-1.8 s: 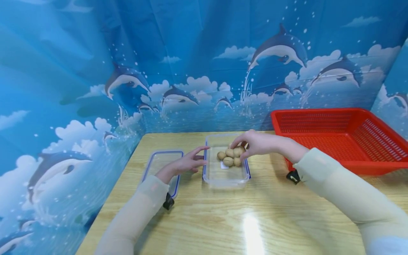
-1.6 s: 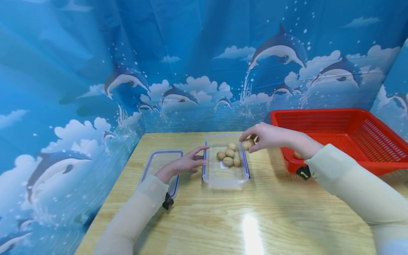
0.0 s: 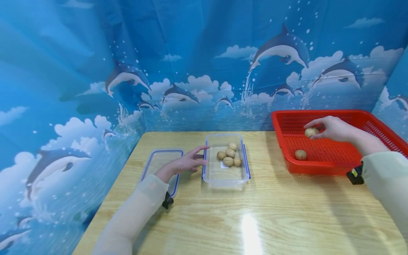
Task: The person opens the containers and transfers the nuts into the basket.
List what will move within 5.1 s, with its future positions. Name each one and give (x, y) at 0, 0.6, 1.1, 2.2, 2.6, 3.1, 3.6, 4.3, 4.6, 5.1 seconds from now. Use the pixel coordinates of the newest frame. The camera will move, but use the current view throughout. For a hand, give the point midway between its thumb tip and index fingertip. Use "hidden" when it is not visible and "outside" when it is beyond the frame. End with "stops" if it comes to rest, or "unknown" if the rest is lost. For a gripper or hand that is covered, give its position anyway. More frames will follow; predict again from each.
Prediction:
walnut: (311, 132) (314, 145) (313, 151) stops
right hand: (306, 135) (310, 145) (309, 151) (299, 137) (273, 141) (244, 150) (228, 160) (226, 166) stops

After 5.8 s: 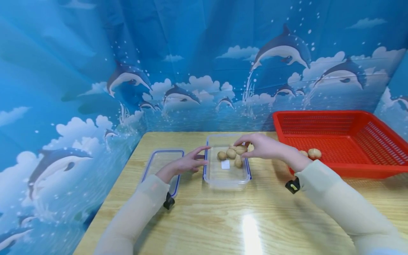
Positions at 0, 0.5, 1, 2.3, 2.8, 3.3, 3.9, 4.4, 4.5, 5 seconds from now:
walnut: (240, 149) (265, 143) (293, 138) (330, 147) (327, 151) stops
right hand: (238, 152) (262, 146) (290, 141) (327, 148) (324, 153) (324, 154) (312, 141) (275, 138) (267, 140) (239, 155)

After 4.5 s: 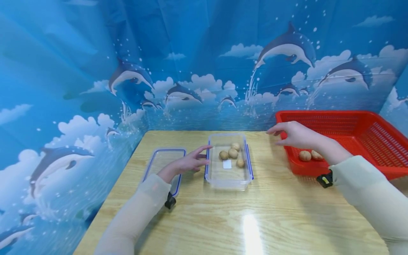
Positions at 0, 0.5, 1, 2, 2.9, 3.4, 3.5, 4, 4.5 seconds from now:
small walnut: (240, 163) (240, 163) (240, 163) (236, 165) (259, 142) (286, 130) (291, 131) (310, 138) (305, 143)
right hand: (270, 140) (242, 155) (235, 163) (236, 166) (256, 146) (284, 134) (290, 133) (309, 141) (304, 146)

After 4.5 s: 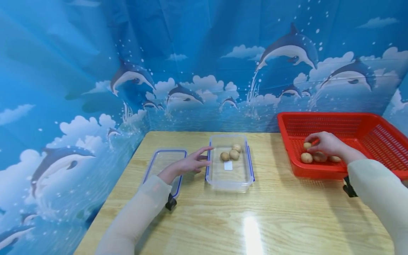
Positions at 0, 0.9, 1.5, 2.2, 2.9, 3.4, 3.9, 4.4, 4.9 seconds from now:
small walnut: (307, 145) (306, 149) (291, 140) stops
right hand: (306, 148) (305, 150) (306, 138) (274, 126) (233, 146) (223, 153) (222, 158) (222, 163) (222, 162)

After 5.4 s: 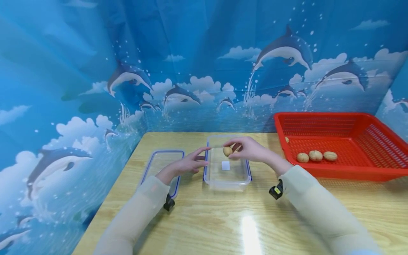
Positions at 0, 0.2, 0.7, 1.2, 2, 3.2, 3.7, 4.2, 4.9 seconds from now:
walnut: (228, 151) (235, 146) (269, 135) (302, 133) (306, 141) (301, 150) stops
right hand: (226, 151) (234, 147) (268, 135) (300, 132) (305, 142) (304, 147) (300, 135) (281, 129) (244, 144)

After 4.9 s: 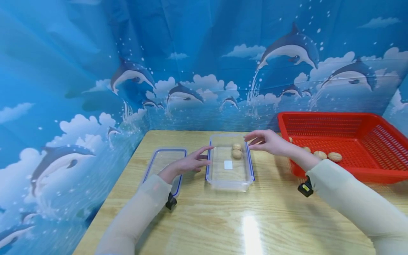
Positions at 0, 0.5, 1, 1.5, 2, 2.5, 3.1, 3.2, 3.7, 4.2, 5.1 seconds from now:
walnut: (237, 154) (237, 154) (237, 154) (235, 155) (227, 161) (225, 163) (225, 164) (225, 164) (225, 158) (244, 145) (307, 133)
right hand: (247, 143) (235, 148) (235, 150) (234, 153) (226, 160) (223, 164) (223, 166) (223, 166) (222, 160) (240, 148) (302, 134)

